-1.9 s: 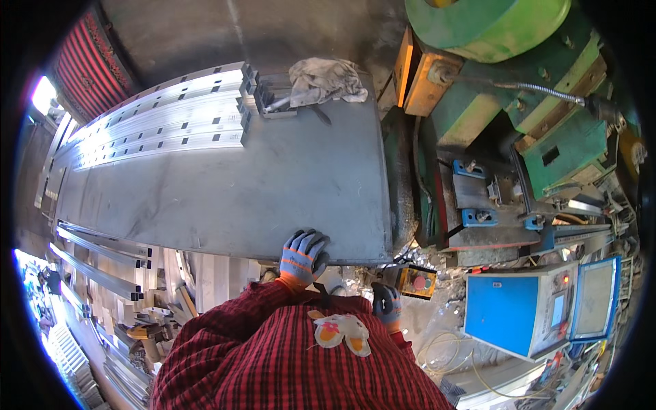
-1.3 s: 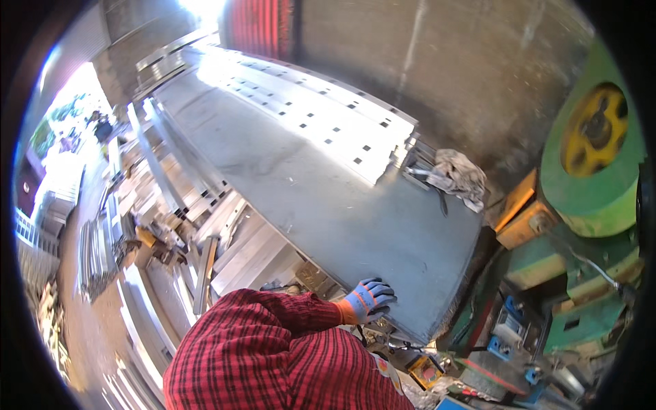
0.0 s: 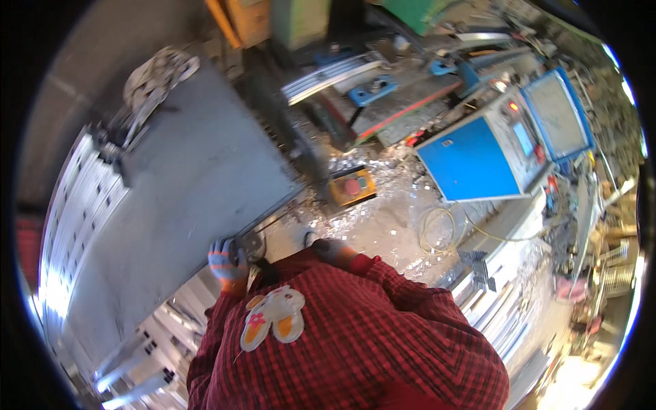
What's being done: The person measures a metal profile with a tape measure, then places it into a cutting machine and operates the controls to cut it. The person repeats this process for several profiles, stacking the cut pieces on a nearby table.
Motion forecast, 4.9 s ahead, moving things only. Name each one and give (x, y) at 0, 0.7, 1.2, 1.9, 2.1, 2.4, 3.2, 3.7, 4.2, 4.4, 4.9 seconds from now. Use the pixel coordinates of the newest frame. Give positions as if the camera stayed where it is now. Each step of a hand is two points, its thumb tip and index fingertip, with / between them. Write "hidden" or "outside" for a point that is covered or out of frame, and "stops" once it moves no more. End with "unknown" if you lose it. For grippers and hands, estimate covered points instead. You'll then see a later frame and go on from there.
red tape measure: (539, 154) (539, 154) (539, 154) (542, 148) (544, 149) (545, 154) (427, 333) (230, 393) (88, 335) (63, 320) hidden
left hand: (238, 250)/(233, 241) (231, 246)/(229, 240) (309, 262)/(312, 257) (393, 258)/(392, 250) (410, 240)/(403, 241) (425, 249)/(414, 246) (388, 274)/(364, 254) (274, 312)/(256, 298) (160, 307)/(150, 294) (140, 300)/(132, 289) (108, 306)/(99, 288)
right hand: (313, 249)/(313, 248) (318, 246)/(320, 249) (401, 250)/(406, 250) (522, 156)/(533, 159) (531, 156)/(542, 152) (533, 146)/(543, 148) (388, 273)/(368, 250) (288, 304)/(262, 279) (184, 305)/(157, 293) (161, 302)/(143, 286) (120, 304)/(111, 281)

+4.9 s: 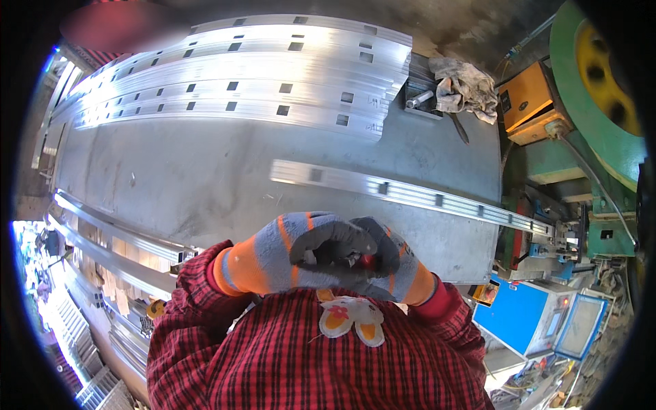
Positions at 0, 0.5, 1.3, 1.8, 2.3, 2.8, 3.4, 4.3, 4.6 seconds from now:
red tape measure: (367, 262) (372, 107) (446, 117) (447, 141) (428, 122) (430, 123) (430, 115) stops
left hand: (344, 279)/(361, 253) (263, 167)/(259, 140) (298, 84)/(304, 86) (315, 126)/(323, 108) (320, 142)/(333, 123) (319, 143)/(342, 128) (315, 148)/(330, 133) (314, 148)/(326, 135) (313, 148)/(332, 133)
right hand: (344, 277)/(345, 237) (399, 202)/(391, 175) (464, 185)/(458, 172) (445, 163)/(443, 167) (436, 161)/(435, 166) (434, 157)/(439, 163) (423, 149)/(426, 159) stops

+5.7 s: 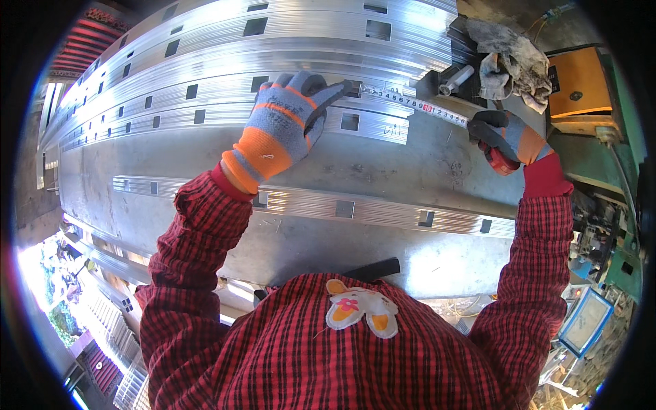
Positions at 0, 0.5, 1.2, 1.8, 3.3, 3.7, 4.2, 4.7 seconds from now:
red tape measure: (498, 156) (501, 149) (500, 146) (501, 148) (501, 149) (502, 150) (501, 164) (396, 277)
left hand: (309, 114)/(333, 89) (318, 117)/(347, 92) (312, 115)/(342, 92) (322, 114)/(350, 95) (313, 118)/(340, 93) (313, 116)/(341, 92) (322, 113)/(344, 83) (339, 221)/(352, 202)
right hand: (475, 127)/(473, 133) (471, 122)/(473, 128) (470, 121)/(470, 126) (471, 122)/(470, 126) (473, 125)/(472, 128) (471, 124)/(472, 128) (469, 134)/(463, 132) (365, 223)/(364, 207)

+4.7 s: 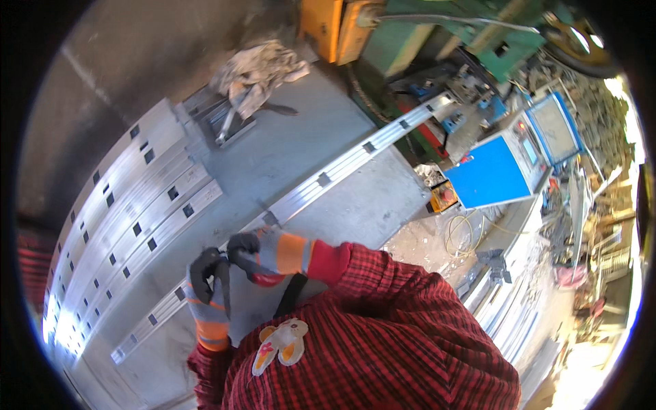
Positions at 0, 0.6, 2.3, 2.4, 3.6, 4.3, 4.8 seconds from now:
red tape measure: (262, 271) (399, 305) (551, 165) stops
aluminium profile with square holes: (287, 207) (287, 207) (287, 207) (287, 207) (287, 207) (287, 207) (303, 187)
left hand: (219, 271)/(212, 253) (381, 314)/(371, 265) (490, 215)/(480, 206) (490, 214)/(480, 206) (494, 227)/(483, 215) (393, 280)/(368, 272) (332, 259)/(313, 230)
right hand: (238, 260)/(233, 252) (361, 314)/(366, 260) (545, 166)/(549, 163) (544, 166)/(548, 162) (524, 174)/(525, 169) (430, 186)/(422, 178) (354, 184)/(346, 150)

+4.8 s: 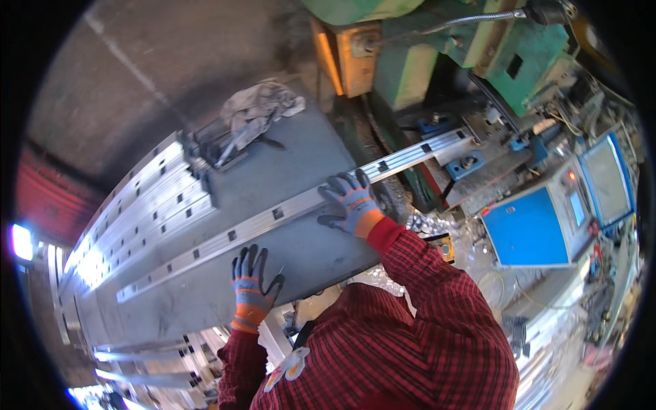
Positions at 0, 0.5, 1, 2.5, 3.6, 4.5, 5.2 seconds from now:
aluminium profile with square holes: (282, 212) (299, 211) (290, 236) (248, 255) (179, 281) (141, 246) (163, 223)
left hand: (281, 280)/(266, 251) (270, 237)/(262, 205) (248, 259)/(241, 231) (169, 281)/(165, 266) (182, 289)/(172, 268) (122, 267)/(114, 248) (140, 251)/(132, 231)
right hand: (324, 220)/(323, 186) (334, 205)/(328, 180) (300, 230)/(303, 203) (269, 231)/(273, 217) (416, 192)/(421, 174) (255, 179)/(268, 176) (234, 184)/(243, 171)

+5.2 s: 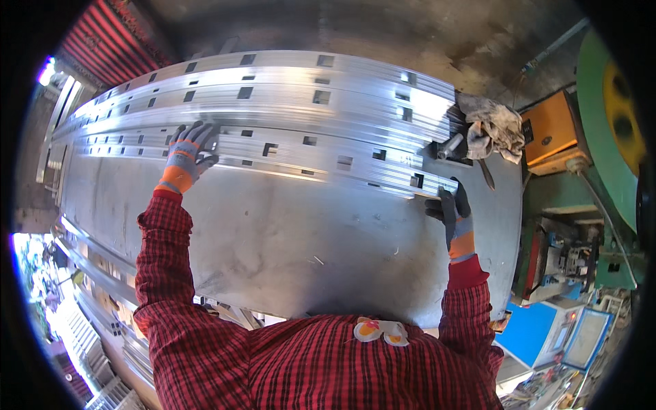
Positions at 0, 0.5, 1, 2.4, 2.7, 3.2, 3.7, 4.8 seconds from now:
aluminium profile with square holes: (292, 154) (288, 135) (278, 134) (191, 188) stops
plain aluminium profile: (133, 287) (133, 287) (133, 287) (133, 287) (133, 287) (133, 287) (124, 290) (115, 355)
left hand: (211, 160)/(214, 127) (190, 143)/(188, 117) (196, 143)/(190, 125) (217, 220)/(192, 211) (242, 308)/(224, 310) (209, 302)/(209, 300) (207, 273)/(198, 287) (167, 326)/(172, 315)
right hand: (445, 192)/(449, 178) (429, 191)/(431, 173) (416, 191)/(421, 176) (406, 178)/(408, 160) (385, 226)/(384, 206) (333, 270)/(328, 267) (339, 271)/(330, 267) (332, 273)/(321, 270)

